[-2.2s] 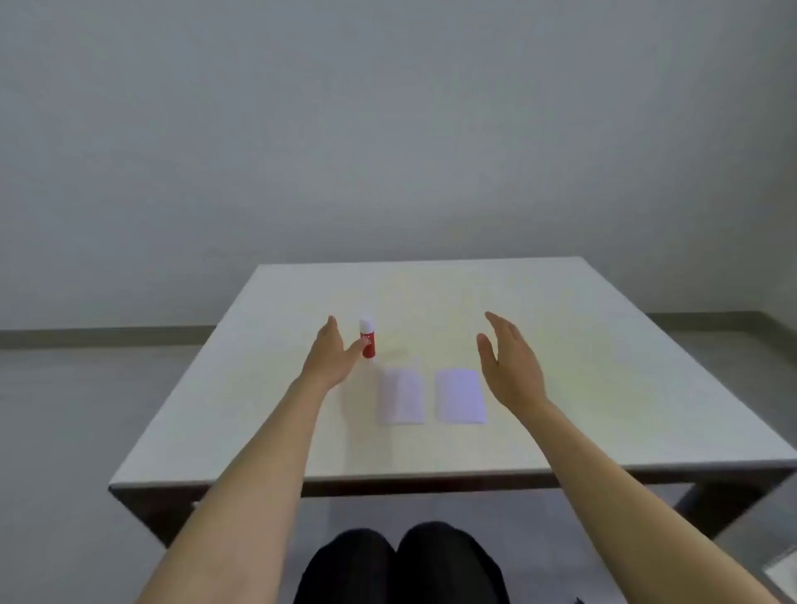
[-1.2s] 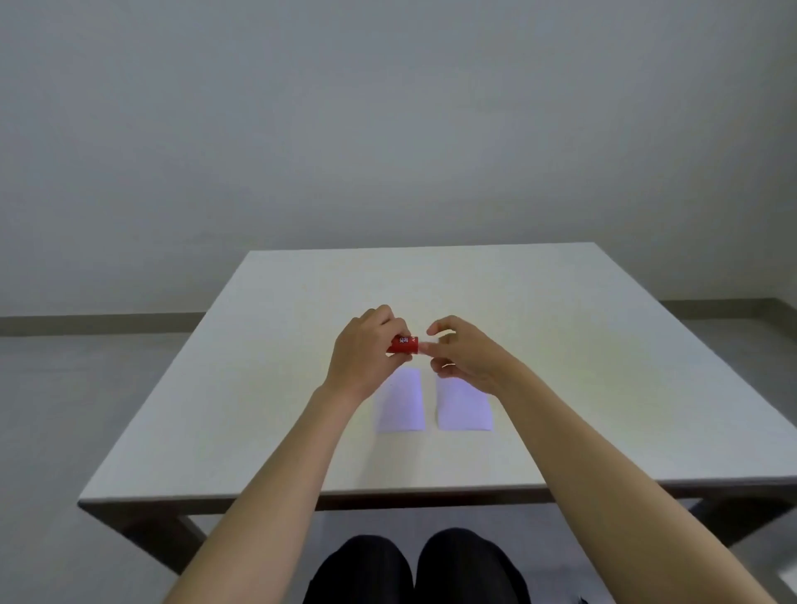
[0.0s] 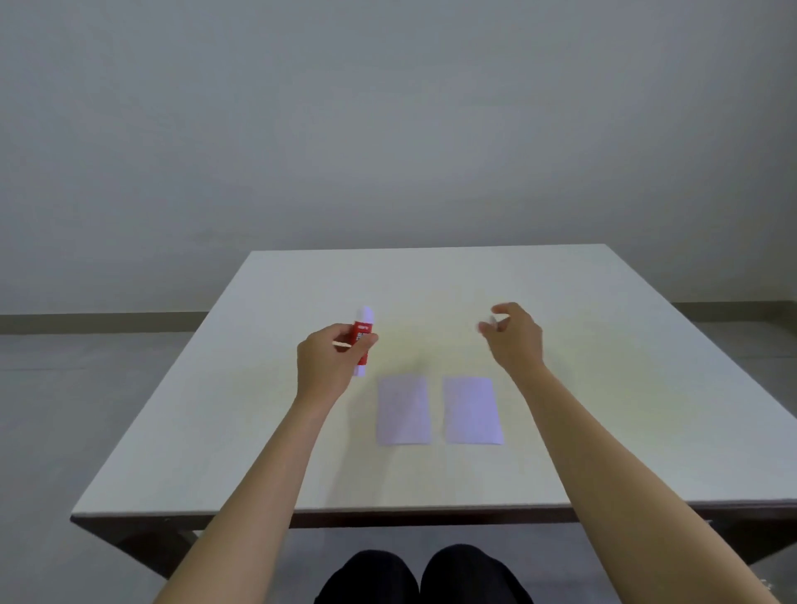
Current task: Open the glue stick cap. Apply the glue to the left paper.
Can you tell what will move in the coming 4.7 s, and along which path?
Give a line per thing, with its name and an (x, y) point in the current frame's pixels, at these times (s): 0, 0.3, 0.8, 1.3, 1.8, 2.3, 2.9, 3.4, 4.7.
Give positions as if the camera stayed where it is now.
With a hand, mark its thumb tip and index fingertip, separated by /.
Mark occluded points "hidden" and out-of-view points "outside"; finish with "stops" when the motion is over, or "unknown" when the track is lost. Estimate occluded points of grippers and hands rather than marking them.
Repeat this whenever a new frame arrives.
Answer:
red glue stick: (362, 342) (351, 346) (377, 333) (404, 336) (395, 330) (394, 328) (411, 367) (400, 386) (423, 394)
small white glue cap: (493, 323) (507, 348) stops
left hand: (372, 334)/(367, 337) (355, 340)/(355, 339) (379, 324)/(378, 321) (407, 326)/(404, 325) (399, 319)/(396, 321) (395, 318)/(395, 315) (392, 422)/(386, 365) (388, 429)/(388, 370) (389, 429)/(385, 370)
right hand: (485, 323)/(491, 315) (515, 352)/(508, 341) (407, 347)/(419, 316) (429, 336)/(407, 364) (419, 326)/(407, 363) (414, 319)/(391, 339) (407, 366)/(408, 362) (391, 388)/(392, 387) (419, 397)/(418, 395)

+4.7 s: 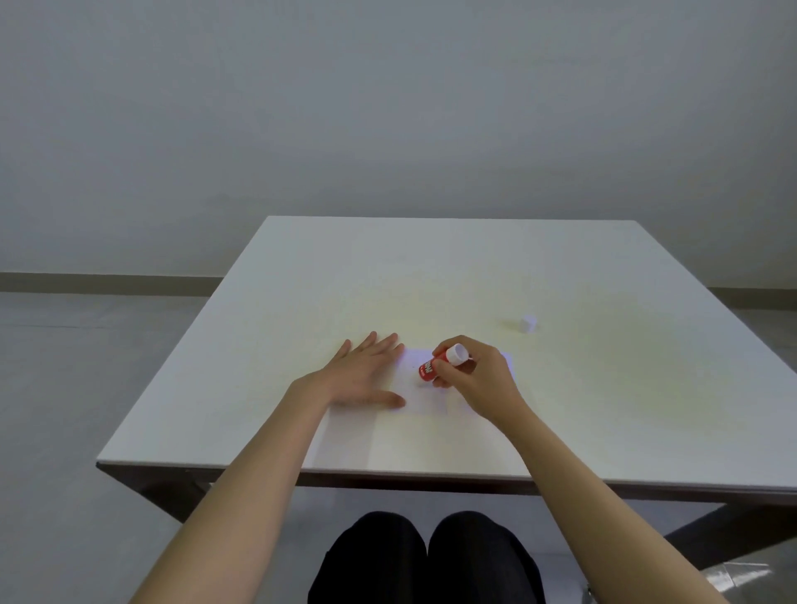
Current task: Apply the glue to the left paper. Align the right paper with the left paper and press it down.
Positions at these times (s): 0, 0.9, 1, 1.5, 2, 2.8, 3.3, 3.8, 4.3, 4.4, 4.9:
red glue stick: (441, 364) (462, 389) (469, 378) (420, 355) (435, 370) (432, 319) (350, 293) (354, 314) stops
white paper slip with a line on one side: (422, 385) (422, 385) (422, 385) (422, 385) (422, 385) (422, 385) (422, 385) (422, 385) (413, 373) (414, 371) (469, 308)
left hand: (404, 398)/(401, 339) (404, 400)/(400, 340) (403, 400)/(401, 339) (404, 399)/(402, 339) (404, 400)/(400, 339) (438, 323)/(444, 318) (353, 289)/(356, 306) (355, 311)/(358, 325) (362, 302)/(317, 278) (345, 291)/(310, 270) (451, 328)/(459, 340)
right hand: (437, 367)/(436, 365) (460, 390)/(456, 388) (466, 379)/(463, 377) (416, 357)/(416, 354) (433, 371)/(431, 368) (444, 324)/(432, 318) (420, 382)/(418, 364) (411, 402)/(408, 388) (436, 426)/(414, 415) (434, 398)/(393, 380) (507, 323)/(499, 301)

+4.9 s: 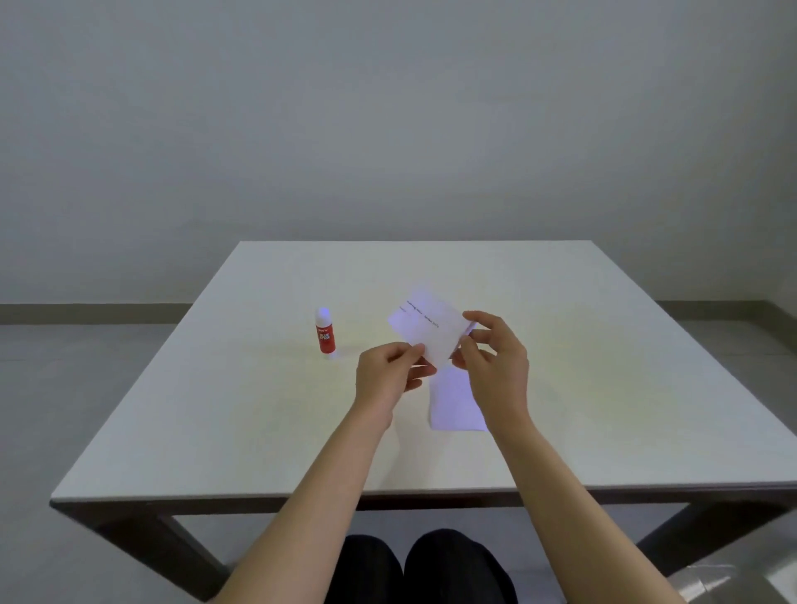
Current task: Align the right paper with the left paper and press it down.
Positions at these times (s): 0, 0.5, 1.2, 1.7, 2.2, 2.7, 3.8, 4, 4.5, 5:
white paper slip with a line on one side: (430, 326) (446, 335) (461, 386) (462, 391) (462, 394) (460, 396) (457, 395) (457, 395) (457, 395) (449, 388)
left hand: (418, 346)/(426, 358) (423, 346)/(427, 353) (436, 390)/(427, 388) (436, 393)/(429, 392) (437, 398)/(429, 395) (442, 395)/(441, 358) (446, 419)/(441, 364) (445, 419)/(441, 363) (446, 419)/(442, 363) (436, 423)/(433, 364)
right hand: (469, 340)/(460, 319) (481, 346)/(487, 342) (480, 403)/(489, 412) (484, 409)/(492, 415) (485, 412)/(493, 417) (490, 410)/(496, 401) (442, 414)/(468, 371) (444, 450)/(460, 396) (437, 437)/(444, 388) (423, 416)/(429, 373)

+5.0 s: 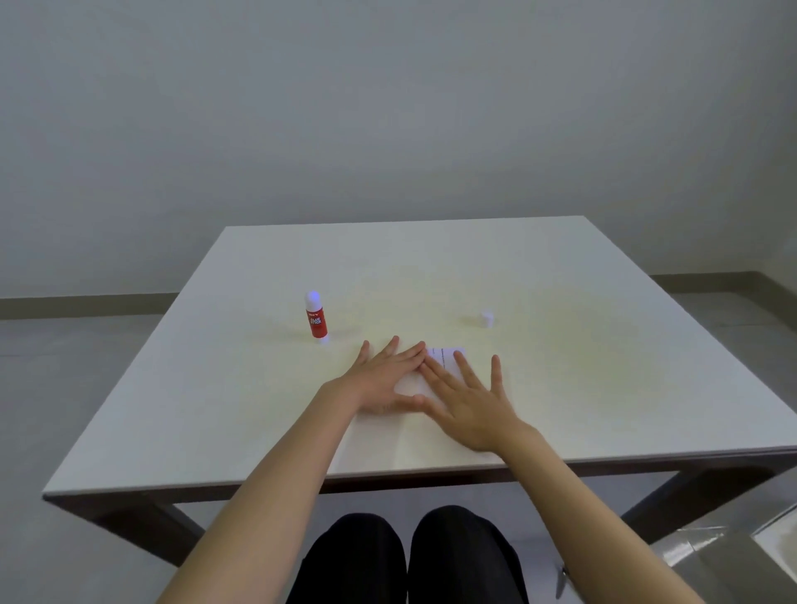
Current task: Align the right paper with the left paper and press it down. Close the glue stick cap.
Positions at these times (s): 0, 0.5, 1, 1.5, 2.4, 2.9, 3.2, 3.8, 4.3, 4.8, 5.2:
red glue stick: (316, 320) (316, 320) (316, 320) (316, 320) (348, 315) (366, 321) (366, 320) (360, 320) (359, 322) (359, 322) (336, 330)
small white glue cap: (487, 319) (487, 319) (487, 319) (487, 319) (487, 319) (487, 319) (487, 319) (487, 319) (487, 319) (487, 319) (451, 317)
white paper slip with a line on one side: (442, 367) (390, 382) (383, 385) stops
left hand: (430, 403)/(426, 345) (385, 408)/(382, 346) (386, 411)/(381, 347) (386, 412)/(381, 347) (357, 311)/(360, 309) (375, 315)/(381, 310) (380, 317)/(377, 311) (375, 316)/(371, 307) (374, 318)/(370, 311) (374, 315)/(368, 308) (353, 335)/(353, 318)
right hand: (417, 397)/(422, 353) (380, 407)/(395, 356) (408, 418)/(427, 369) (385, 390)/(402, 346) (391, 356)/(392, 324) (369, 355)/(358, 342) (359, 356)/(372, 328) (350, 359)/(374, 352) (353, 354)/(370, 351) (350, 355)/(368, 354) (478, 334)/(477, 311)

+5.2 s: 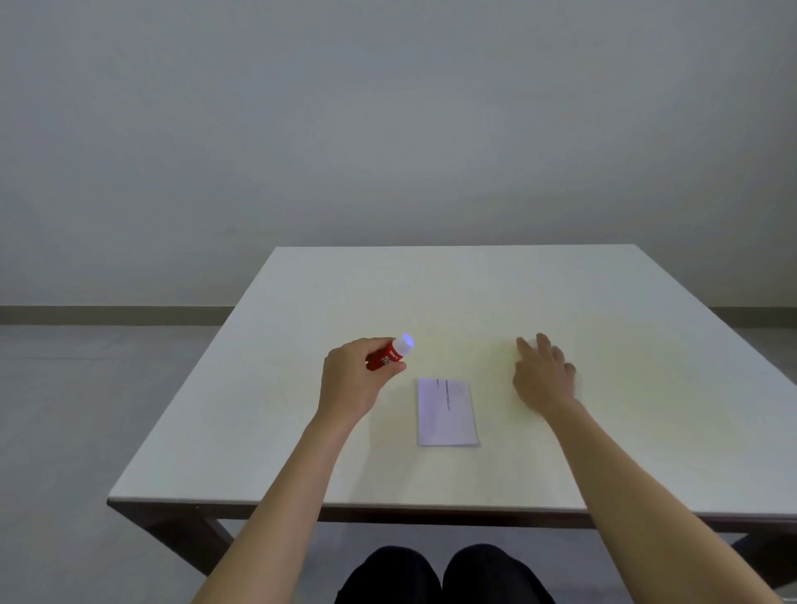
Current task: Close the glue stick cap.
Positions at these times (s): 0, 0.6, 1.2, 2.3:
red glue stick: (386, 355) (397, 358) (400, 365) (371, 338)
small white glue cap: (494, 347) (429, 343) (420, 358) (368, 316)
left hand: (402, 361)/(402, 343) (412, 365)/(412, 347) (417, 371)/(415, 354) (378, 337)/(371, 338)
right hand: (526, 364)/(524, 340) (431, 350)/(423, 335) (416, 334)/(443, 364) (433, 334)/(435, 343)

